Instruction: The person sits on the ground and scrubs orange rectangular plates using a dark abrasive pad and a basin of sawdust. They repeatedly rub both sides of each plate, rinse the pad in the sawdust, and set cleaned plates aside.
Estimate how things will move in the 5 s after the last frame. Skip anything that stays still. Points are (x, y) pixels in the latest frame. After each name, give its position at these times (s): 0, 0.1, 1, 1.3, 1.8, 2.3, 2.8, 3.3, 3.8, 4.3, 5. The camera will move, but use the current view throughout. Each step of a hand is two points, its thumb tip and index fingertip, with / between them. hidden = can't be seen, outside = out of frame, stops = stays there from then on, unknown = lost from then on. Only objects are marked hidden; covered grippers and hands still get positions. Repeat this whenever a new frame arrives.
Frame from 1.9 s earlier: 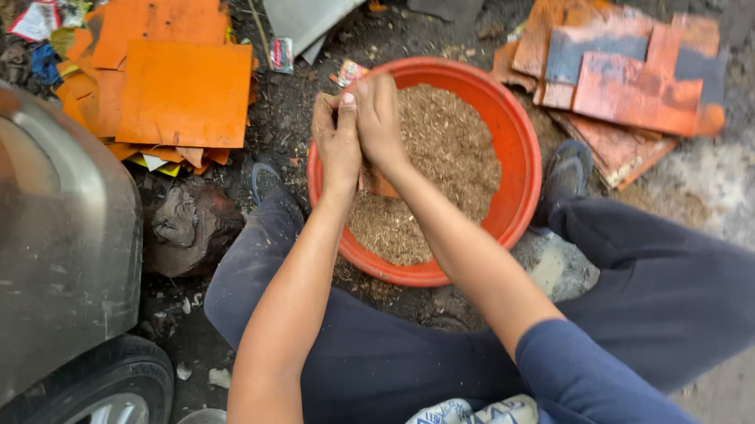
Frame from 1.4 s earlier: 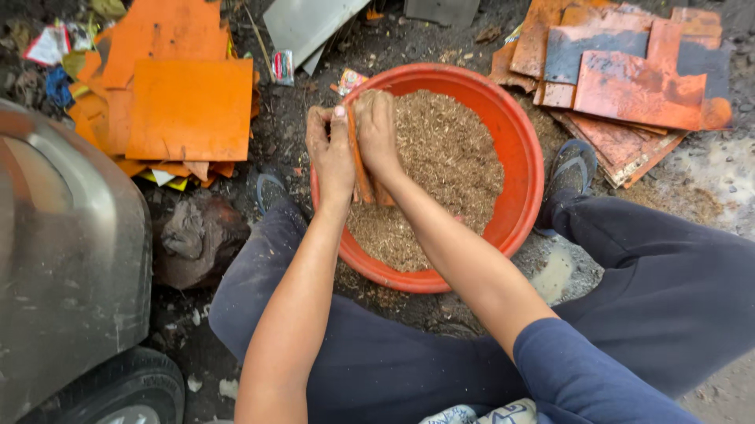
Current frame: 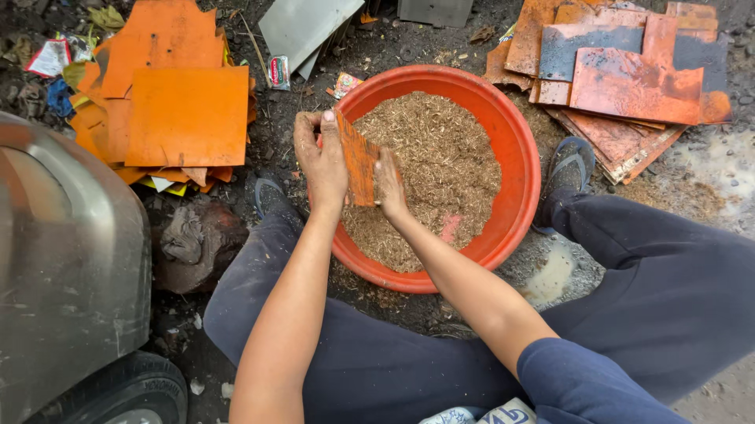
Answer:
tapered orange plate: (359, 160) (352, 151) (364, 180) (350, 199) (354, 196) (361, 196) (361, 199) (355, 188) (353, 177) (344, 183) (348, 184)
left hand: (324, 105)/(326, 121) (324, 107)/(324, 121) (343, 144)/(329, 160) (316, 163)/(311, 176) (332, 157)/(325, 167) (342, 160)/(329, 170) (331, 161)/(321, 173) (319, 151)/(309, 163) (315, 144)/(307, 156) (309, 143)/(302, 151) (319, 143)/(308, 158)
right hand: (371, 149)/(375, 127) (367, 161)/(368, 134) (408, 232)/(409, 222) (392, 181)/(395, 166) (394, 185)/(397, 174) (398, 184)/(407, 176) (423, 243)/(415, 221) (422, 234)/(419, 211) (393, 190)/(406, 190) (393, 208)/(399, 198) (414, 249)/(419, 244)

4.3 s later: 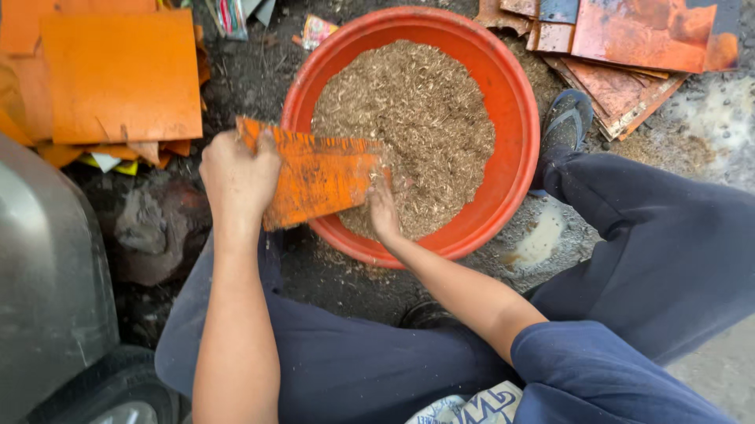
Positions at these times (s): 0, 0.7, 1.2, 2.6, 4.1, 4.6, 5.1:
left hand: (268, 132)/(261, 140) (280, 131)/(270, 149) (281, 126)/(274, 145) (263, 106)/(274, 95) (253, 95)/(271, 87) (259, 81)/(279, 77) (271, 92)/(298, 105)
right hand: (380, 179)/(386, 166) (404, 222)/(409, 216) (427, 216)/(431, 186) (326, 155)/(327, 126) (443, 171)/(463, 129) (375, 142)/(378, 131) (408, 229)/(406, 207)

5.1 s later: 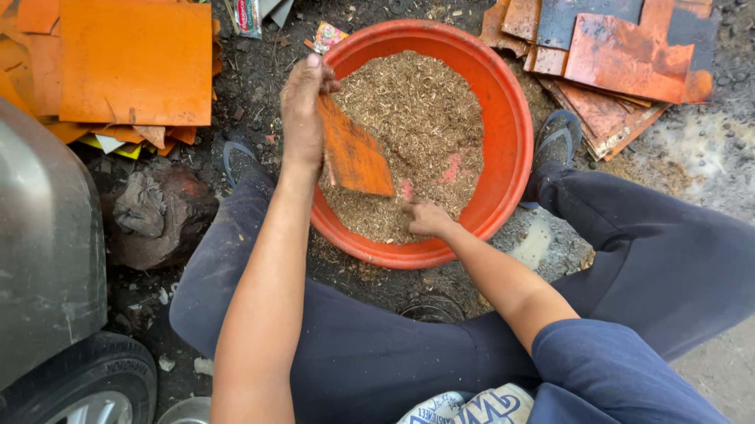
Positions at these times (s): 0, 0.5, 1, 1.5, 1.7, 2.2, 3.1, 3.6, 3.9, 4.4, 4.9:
tapered orange plate: (350, 151) (385, 152) (395, 116) (356, 134) (356, 132) (354, 134) (383, 142) (381, 138) (369, 137) (353, 134) (357, 144)
left hand: (307, 60)/(329, 77) (348, 68)/(331, 65) (399, 70)/(350, 74) (305, 76)/(289, 90) (305, 72)/(296, 80) (306, 83)/(312, 83) (322, 90)/(317, 78) (321, 87)/(316, 76) (321, 81)/(310, 73) (317, 91)/(309, 81) (315, 95)/(320, 103)
right hand: (406, 226)/(404, 206) (402, 238)/(406, 210) (399, 236)/(404, 214) (402, 199)/(399, 199) (425, 146)/(418, 135) (375, 107)/(370, 97) (351, 105)/(352, 75) (346, 89)/(347, 58) (348, 132)/(349, 93) (373, 138)/(370, 115) (364, 138)/(359, 118)

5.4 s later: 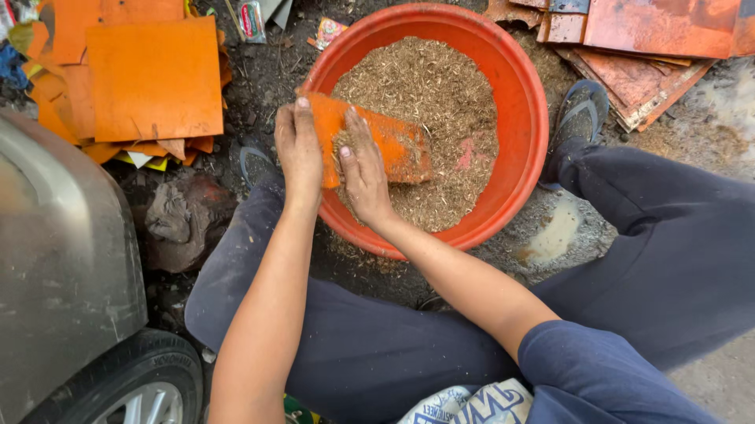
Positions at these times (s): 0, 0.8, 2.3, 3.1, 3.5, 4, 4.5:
tapered orange plate: (357, 144) (342, 159) (333, 130) (334, 138) (336, 145) (335, 135) (329, 133)
left hand: (299, 101)/(311, 113) (306, 128)/(296, 119) (294, 101)/(290, 100) (295, 104)/(286, 110) (298, 92)/(294, 112) (291, 85)/(290, 103) (286, 83)/(286, 102)
right hand: (350, 152)/(355, 120) (426, 198)/(432, 178) (369, 154)/(369, 133) (421, 173)/(421, 154) (353, 122)/(350, 104) (346, 132)/(347, 104) (358, 170)/(363, 143)

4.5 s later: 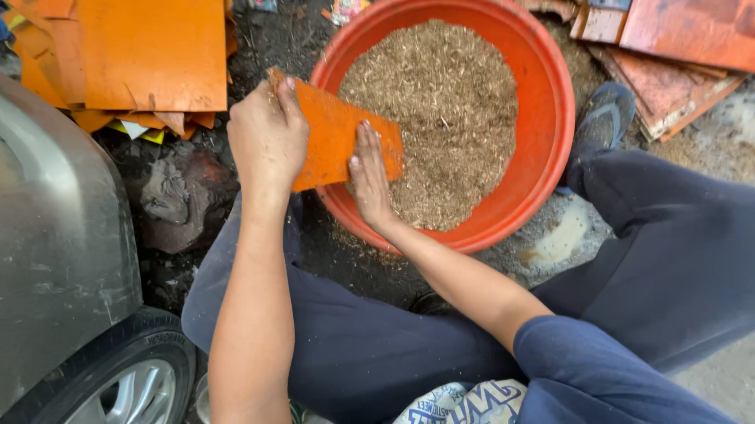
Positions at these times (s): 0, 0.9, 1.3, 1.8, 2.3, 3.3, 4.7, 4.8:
tapered orange plate: (333, 138) (332, 146) (335, 150) (333, 144) (338, 154) (335, 162) (347, 166) (342, 165)
left hand: (289, 83)/(289, 101) (286, 84)/(284, 101) (286, 91)/(287, 107) (289, 83)/(286, 103) (296, 98)/(293, 118) (271, 103)/(286, 101) (286, 112)/(295, 119) (287, 108)/(291, 109)
right hand: (360, 168)/(367, 140) (403, 148)/(412, 128) (403, 180)/(405, 166) (389, 169)/(400, 155) (403, 189)/(405, 174) (356, 137)/(363, 118) (375, 132)/(379, 115) (352, 145)/(355, 118)

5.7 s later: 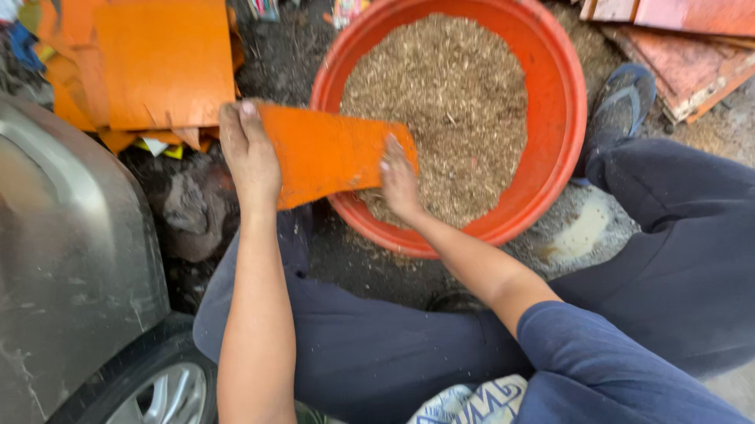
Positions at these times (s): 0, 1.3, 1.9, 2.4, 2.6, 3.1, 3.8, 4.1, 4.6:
tapered orange plate: (322, 151) (306, 137) (310, 138) stops
left hand: (248, 106)/(258, 116) (234, 67)/(238, 87) (234, 73)/(242, 92) (236, 68)/(242, 84) (238, 71)/(241, 88) (239, 68)/(242, 80) (243, 65)/(248, 81) (240, 66)/(244, 85) (241, 75)/(243, 87)
right hand: (385, 162)/(389, 136) (400, 157)/(401, 145) (392, 150)/(399, 135) (412, 183)/(408, 174) (421, 177)/(426, 177) (415, 160)/(413, 142) (385, 168)/(388, 149) (395, 175)/(390, 154) (419, 214)/(417, 198)

